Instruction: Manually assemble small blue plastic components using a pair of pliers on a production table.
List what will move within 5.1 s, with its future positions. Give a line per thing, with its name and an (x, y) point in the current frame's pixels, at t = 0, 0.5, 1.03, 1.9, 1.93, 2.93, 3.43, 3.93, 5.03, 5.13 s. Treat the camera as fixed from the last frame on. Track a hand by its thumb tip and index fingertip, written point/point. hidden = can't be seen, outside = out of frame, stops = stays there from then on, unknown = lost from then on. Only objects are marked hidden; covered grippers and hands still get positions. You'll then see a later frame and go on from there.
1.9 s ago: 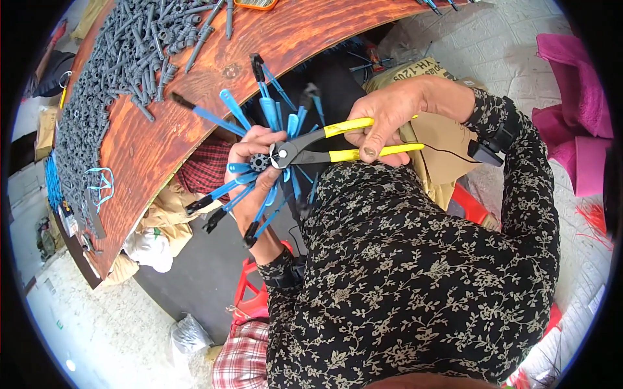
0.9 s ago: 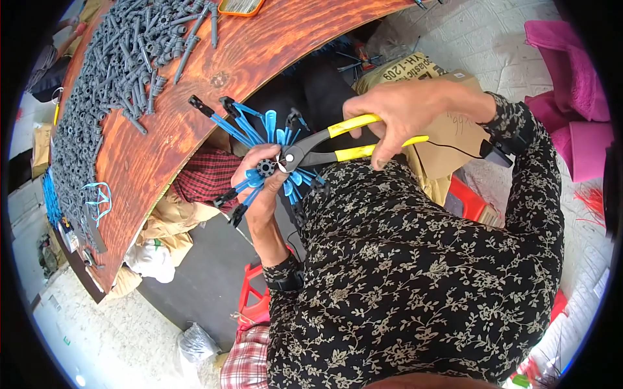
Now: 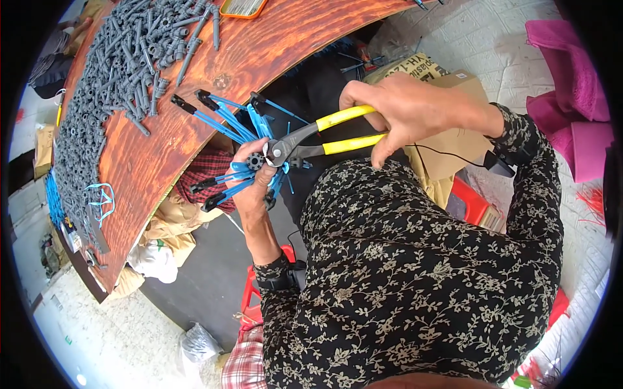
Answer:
yellow-handled pliers: (329, 136) (334, 143) (330, 144) (336, 143) (336, 143) (322, 126) (291, 33) stops
assembled blue umbrella rib frame: (254, 158) (260, 162) (256, 161) (262, 165) (262, 165) (249, 158) (175, 219) (148, 216) (163, 115) (166, 117)
light blue plastic ribbon: (101, 201) (101, 201) (101, 201) (101, 201) (101, 201) (101, 201) (101, 201) (101, 201) (100, 205) (98, 217)
left hand: (279, 165)/(261, 140) (283, 175)/(268, 147) (275, 174)/(263, 148) (290, 176)/(275, 152) (289, 176)/(274, 152) (264, 179)/(252, 151) (150, 258)/(150, 250) (131, 236)/(131, 223) (123, 195)/(118, 195) (110, 211)/(109, 209)
right hand: (377, 151)/(353, 114) (372, 145)/(365, 146) (368, 147)/(355, 140) (365, 143)/(356, 127) (365, 144)/(358, 129) (350, 131)/(344, 116) (321, 35)/(309, 9) (176, 158)/(135, 102) (198, 126)/(198, 113) (201, 126)/(199, 116)

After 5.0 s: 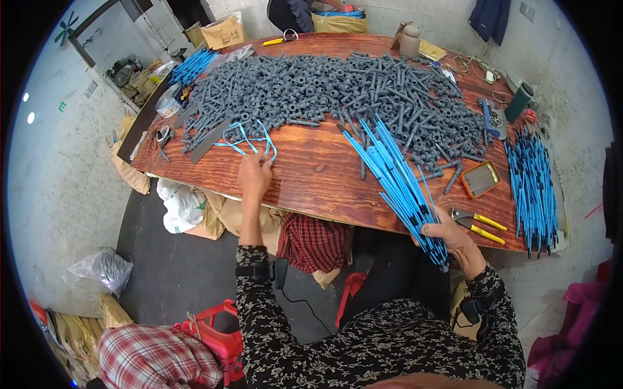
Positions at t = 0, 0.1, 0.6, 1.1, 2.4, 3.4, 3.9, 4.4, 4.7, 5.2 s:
assembled blue umbrella rib frame: (401, 190) (400, 193) (409, 192) (424, 191) (447, 192) (456, 179) (429, 182) (393, 212) (422, 177) (342, 183)
light blue plastic ribbon: (247, 140) (241, 144) (239, 149) (318, 201) (334, 197) (400, 207) stops
left hand: (267, 163)/(263, 156) (251, 157)/(249, 153) (184, 89)/(192, 89) (338, 164)/(343, 141) (206, 128)/(217, 123) (221, 161)/(225, 137) (342, 222)/(346, 184) (360, 198)/(349, 164) (357, 251)/(357, 196) (277, 204)/(268, 174)
right hand: (425, 228)/(410, 212) (423, 229)/(408, 214) (432, 224)/(411, 211) (436, 221)/(414, 213) (444, 218)/(418, 209) (461, 219)/(434, 205) (418, 224)/(414, 181) (375, 242)/(375, 208) (397, 190)/(408, 172) (339, 167)/(338, 156)

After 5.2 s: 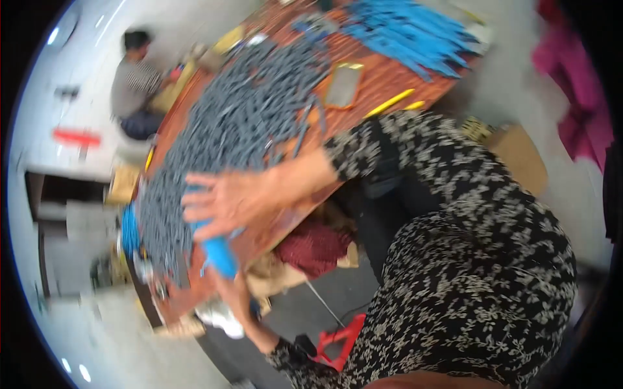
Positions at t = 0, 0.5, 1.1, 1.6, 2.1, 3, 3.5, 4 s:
assembled blue umbrella rib frame: (218, 248) (220, 260) (227, 265) stops
bunch of loose blue umbrella ribs: hidden hidden (403, 50) (399, 39) (342, 121) (336, 135) (339, 141) (339, 159)
left hand: (238, 273)/(215, 263) (229, 259)/(200, 263) (259, 202)/(232, 188) (342, 126)/(331, 114) (331, 104)/(316, 81) (289, 135)/(286, 131) (295, 131)/(286, 119) (275, 145)/(289, 137)
right hand: (218, 232)/(206, 232) (375, 61)/(374, 56) (437, 82)/(447, 74) (445, 90)/(440, 91) (415, 140)/(415, 151) (396, 144)/(394, 154) (400, 155)/(401, 165) (409, 110)/(415, 106)

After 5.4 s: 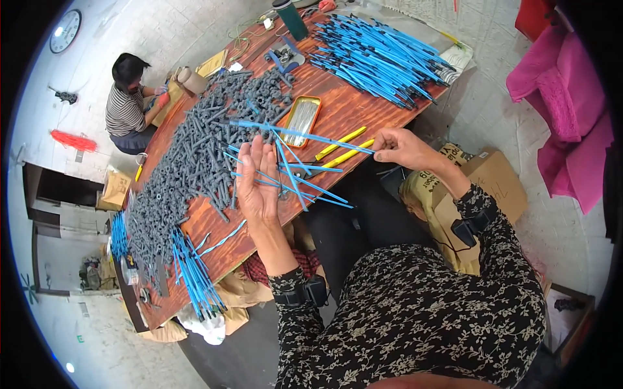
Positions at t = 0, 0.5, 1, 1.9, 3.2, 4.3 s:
bunch of loose blue umbrella ribs: (290, 182) (295, 182) (291, 186) (293, 188) (300, 197) (312, 197)
blue hinged umbrella rib: (304, 137) (298, 161) (308, 123) (308, 161) hidden hidden
left hand: (241, 158)/(248, 146) (249, 159)/(247, 153) (245, 163)/(247, 158) (249, 158)/(248, 156) (251, 163)/(267, 156) (261, 165)/(272, 160)
right hand: (376, 158)/(378, 153) (370, 174)/(372, 172) (369, 161)/(372, 158) (366, 179)/(368, 174) (349, 199)/(358, 189) (389, 100)/(387, 108)

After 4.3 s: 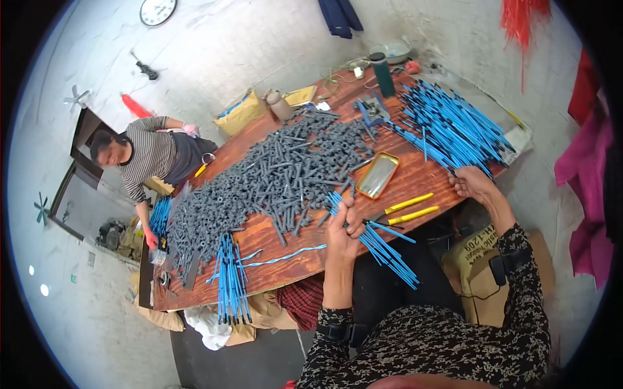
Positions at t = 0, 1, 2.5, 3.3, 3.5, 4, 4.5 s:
bunch of loose blue umbrella ribs: (376, 241) (380, 232) (358, 224) (360, 228) stops
blue hinged umbrella rib: (423, 146) (419, 146) (369, 190) (367, 204) (369, 204) stops
left hand: (339, 202)/(350, 200) (331, 198)/(343, 192) (313, 192)/(320, 177) (320, 192)/(324, 185) (322, 194)/(326, 189) (321, 196)/(326, 194) (328, 194)/(332, 196)
right hand: (457, 170)/(453, 176) (449, 189)/(441, 186) (424, 224)/(422, 222) (419, 234)/(423, 228) (422, 233)/(427, 228) (423, 238)/(424, 234) (418, 240)/(415, 246)

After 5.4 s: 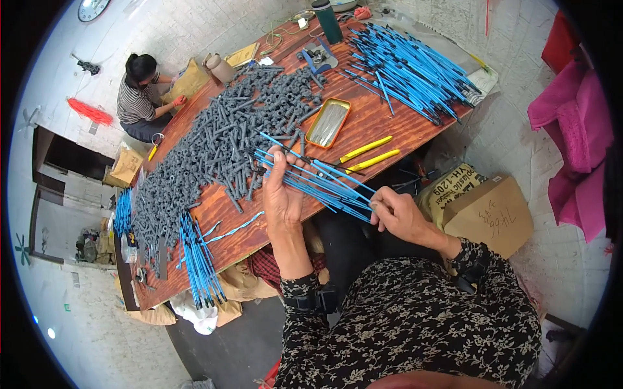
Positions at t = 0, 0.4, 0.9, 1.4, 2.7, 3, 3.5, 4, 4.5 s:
bunch of loose blue umbrella ribs: (316, 187) (321, 202) (326, 198) (319, 197) stops
blue hinged umbrella rib: hidden hidden hidden hidden (382, 89) (368, 98) (324, 148) (321, 160) (320, 166)
left hand: (277, 154)/(278, 149) (277, 164)/(285, 154) (292, 165)/(298, 150) (287, 159)/(290, 153) (287, 161)/(291, 156) (290, 157)/(294, 152) (290, 151)/(296, 143) (289, 153)/(290, 149) (291, 158)/(290, 148)
right hand: (376, 205)/(377, 209) (372, 218)/(376, 216) (341, 232)/(337, 220) (398, 99)/(399, 97) (390, 97)/(392, 96) (383, 109)/(381, 105) (359, 159)/(360, 153) (351, 171)/(355, 168) (347, 178)/(346, 174)

